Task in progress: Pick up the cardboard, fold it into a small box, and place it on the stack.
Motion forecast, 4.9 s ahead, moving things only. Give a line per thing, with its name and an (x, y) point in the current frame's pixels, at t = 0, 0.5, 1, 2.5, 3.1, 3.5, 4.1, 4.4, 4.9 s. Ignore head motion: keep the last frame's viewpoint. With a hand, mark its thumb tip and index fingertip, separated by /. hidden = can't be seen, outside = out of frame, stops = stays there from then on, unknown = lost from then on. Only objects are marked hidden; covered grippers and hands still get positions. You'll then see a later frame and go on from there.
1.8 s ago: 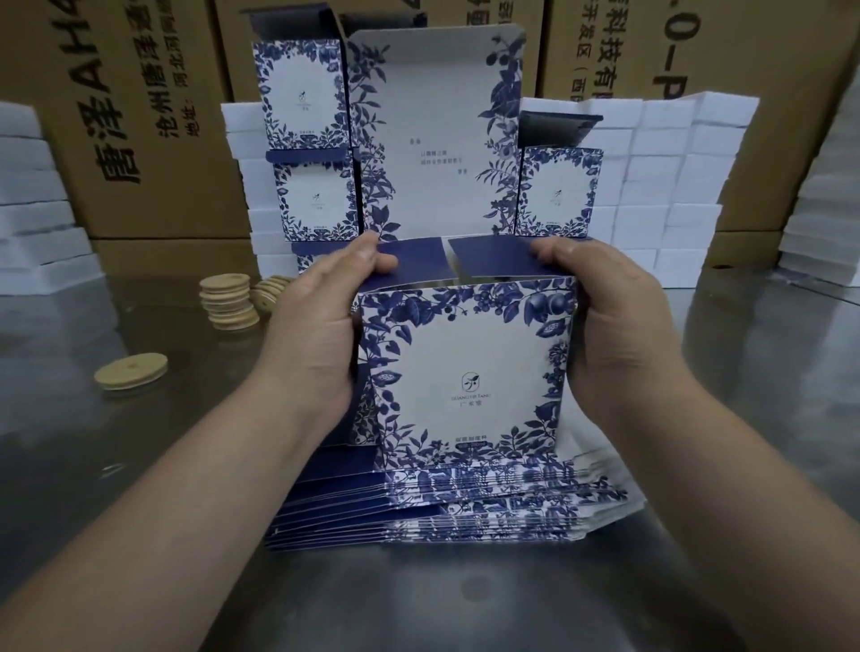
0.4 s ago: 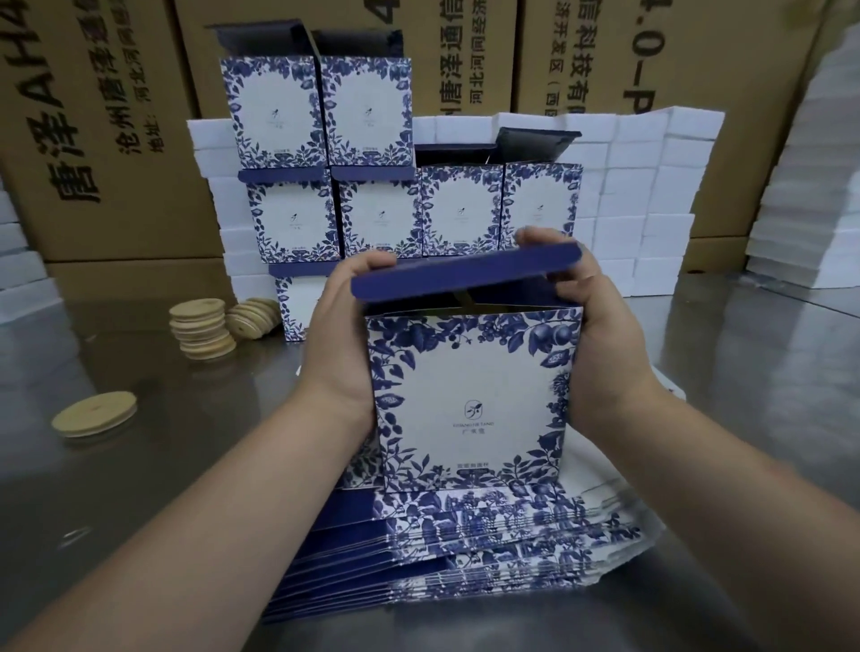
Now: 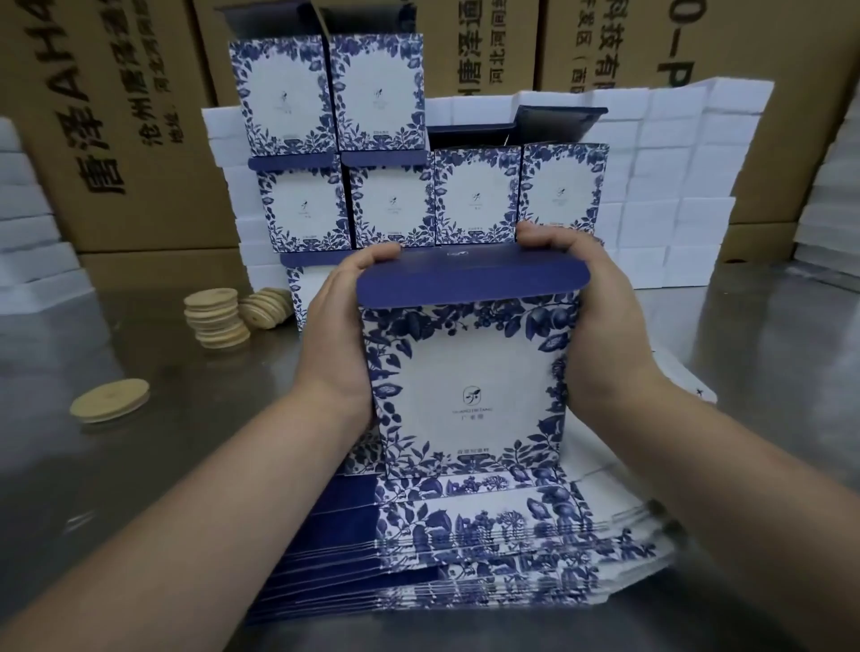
blue and white floral cardboard box: (469, 370) (471, 364) (478, 360) (467, 361) (488, 350) (446, 356) (480, 365) (475, 354) (467, 360)
left hand: (375, 258)/(407, 247) (365, 260)/(408, 247) (381, 265)/(421, 254) (418, 284)/(414, 269) (432, 292)/(425, 249) (351, 277)/(388, 258) (430, 298)/(430, 265) (381, 292)/(400, 271) (423, 294)/(435, 280)
right hand: (550, 250)/(518, 236) (553, 262)/(516, 248) (587, 244)/(513, 259) (561, 215)/(540, 191) (489, 235)/(534, 250) (542, 251)/(490, 268) (437, 306)/(439, 281) (508, 283)/(494, 273) (458, 294)/(460, 284)

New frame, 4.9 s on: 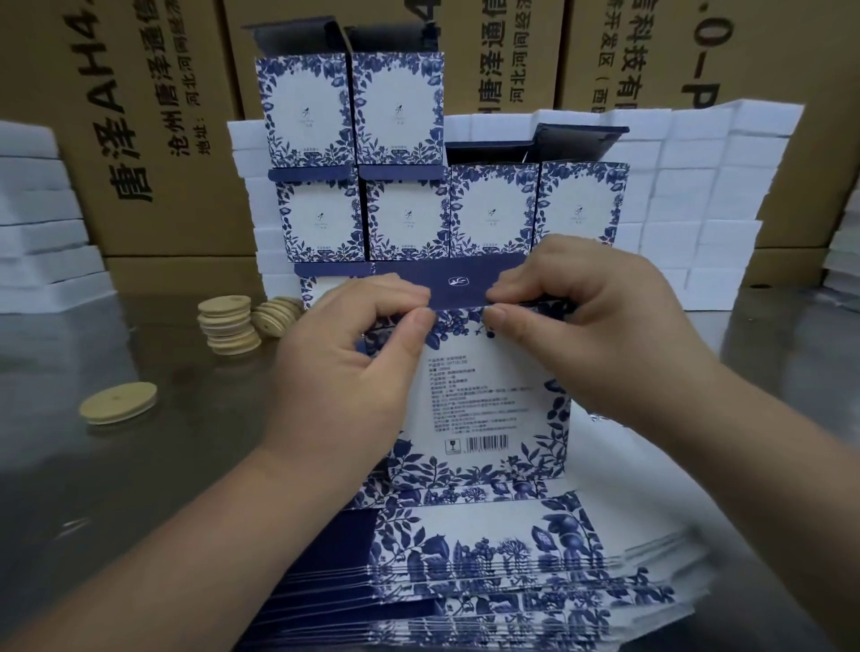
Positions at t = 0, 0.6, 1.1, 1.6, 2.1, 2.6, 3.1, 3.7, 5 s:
blue and white floral cardboard box: (473, 380) (474, 378) (469, 354) (473, 342) (478, 348) (462, 339) (472, 336) (496, 342) (565, 163)
left hand: (430, 309)/(442, 294) (442, 306)/(456, 295) (395, 282)/(368, 218) (364, 303)/(400, 314) (390, 312)/(367, 302) (412, 324)/(394, 308) (386, 304)/(402, 272) (478, 346)/(484, 291) (538, 481)/(492, 442)
right hand: (466, 310)/(468, 300) (478, 308)/(470, 293) (495, 288)/(513, 231) (543, 248)/(567, 204) (573, 229)/(520, 264) (563, 222)/(556, 251) (463, 316)/(536, 200) (449, 334)/(583, 206) (528, 148)/(686, 50)

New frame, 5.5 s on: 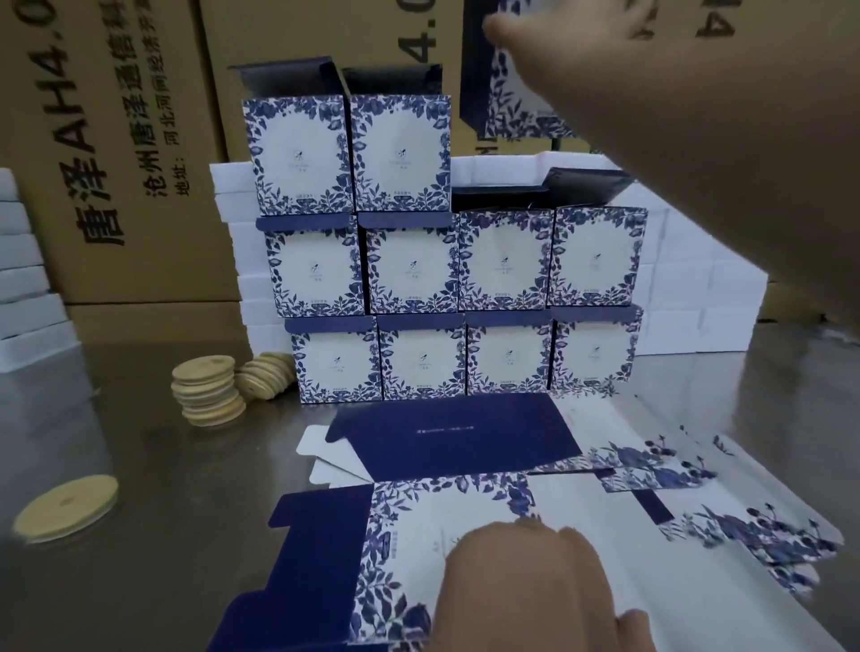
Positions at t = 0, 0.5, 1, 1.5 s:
blue and white floral cardboard box: (558, 186) (523, 164) (501, 150) (501, 150)

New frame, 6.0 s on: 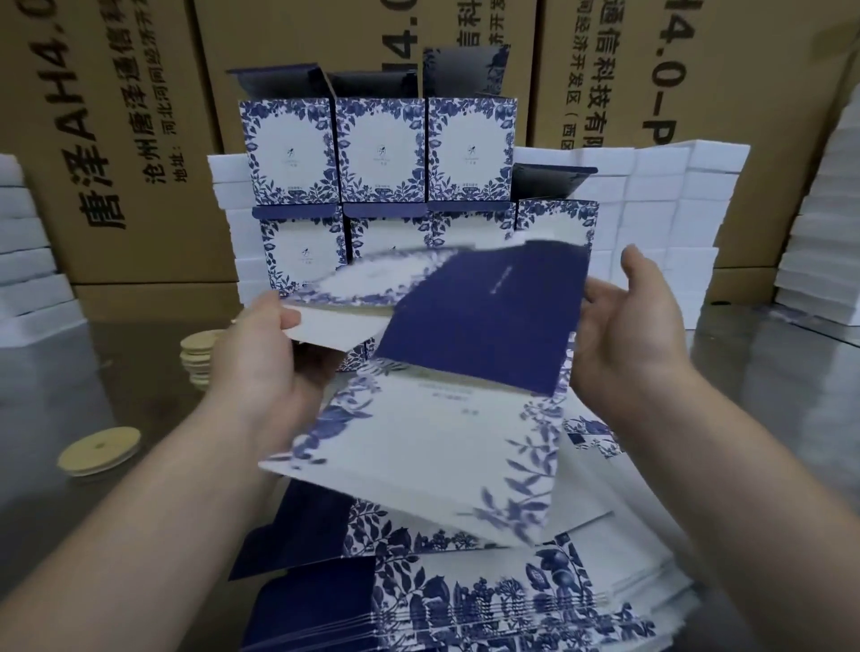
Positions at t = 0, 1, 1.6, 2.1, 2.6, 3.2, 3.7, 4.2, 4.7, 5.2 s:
blue and white floral cardboard box: (443, 356) (446, 249) (450, 291) (465, 299) (464, 310) (458, 306) (462, 316) (473, 311) (464, 318) (448, 314)
left hand: (299, 314)/(304, 288) (281, 247)/(330, 224) (363, 274)/(416, 293) (365, 264)/(389, 311) (373, 267)/(403, 246) (373, 283)/(405, 307) (379, 307)/(393, 322) (388, 293)/(434, 275) (388, 286)/(384, 266) (360, 279)/(355, 341)
right hand: (606, 252)/(535, 260) (571, 264)/(556, 217) (551, 258)/(559, 235) (553, 270)/(516, 270) (570, 288)/(523, 229) (544, 266)/(546, 198) (516, 273)/(504, 274) (539, 249)/(504, 286) (501, 279)/(476, 255) (515, 284)/(497, 224)

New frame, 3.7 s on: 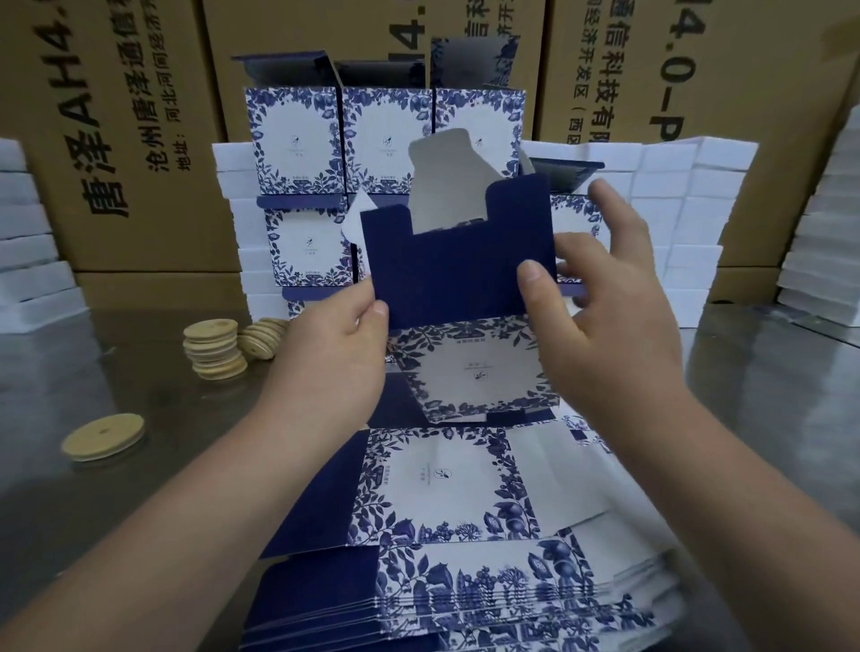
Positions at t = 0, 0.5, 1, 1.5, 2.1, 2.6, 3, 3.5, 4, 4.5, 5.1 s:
blue and white floral cardboard box: (469, 307) (481, 300) (472, 308) (455, 304) (442, 298) (459, 292) (492, 318) (483, 333) (490, 333) (480, 349) (480, 363)
left hand: (386, 296)/(399, 312) (396, 281)/(442, 264) (396, 274)/(391, 255) (368, 267)/(362, 328) (372, 280)/(335, 209) (378, 285)/(343, 210) (407, 313)/(390, 247) (404, 307)/(385, 242) (430, 313)/(368, 191) (440, 305)/(407, 242) (436, 308)/(429, 245)
right hand: (525, 264)/(512, 265) (549, 239)/(511, 277) (510, 268)/(485, 245) (522, 275)/(505, 215) (504, 286)/(527, 211) (576, 235)/(555, 213) (625, 202)/(626, 174) (615, 268)/(571, 274) (580, 228)/(580, 154) (564, 268)/(574, 142) (505, 291)/(583, 163)

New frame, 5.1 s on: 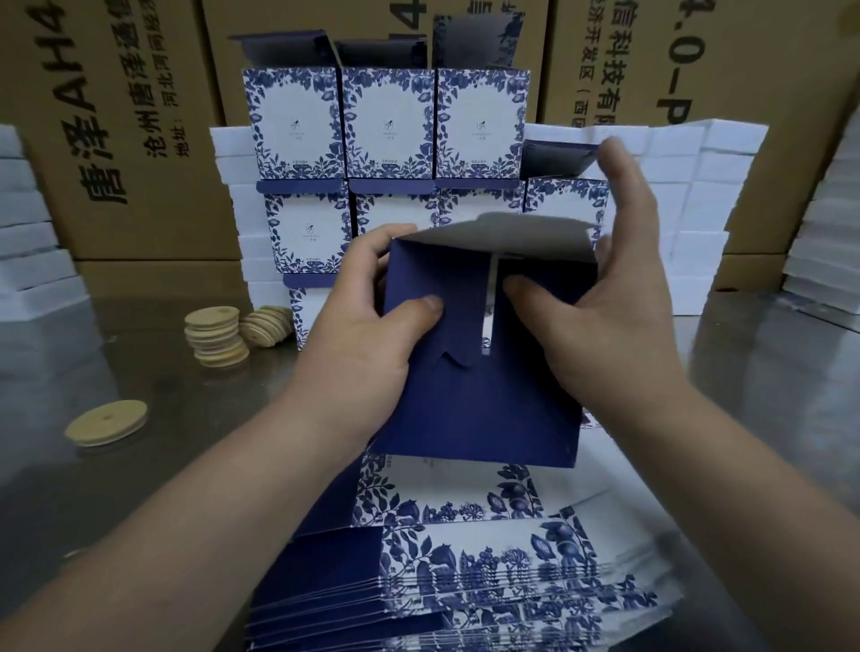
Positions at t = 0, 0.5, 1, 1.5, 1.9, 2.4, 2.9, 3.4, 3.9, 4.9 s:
blue and white floral cardboard box: (484, 347) (454, 323) (459, 321) (462, 326) (463, 325) (464, 330) (465, 331) (467, 330) (463, 326) (462, 288)
left hand: (439, 291)/(432, 227) (382, 260)/(373, 194) (386, 271)/(431, 253) (441, 302)/(426, 200) (439, 297)/(416, 190) (432, 305)/(410, 200) (432, 305)/(408, 201) (432, 305)/(407, 200) (432, 283)/(410, 185) (318, 203)/(372, 163)
right hand: (510, 274)/(591, 139) (483, 299)/(492, 196) (528, 263)/(518, 194) (484, 301)/(516, 210) (478, 294)/(517, 217) (478, 297)/(519, 224) (478, 297)/(520, 227) (478, 298)/(520, 232) (478, 288)/(513, 203) (548, 234)/(524, 167)

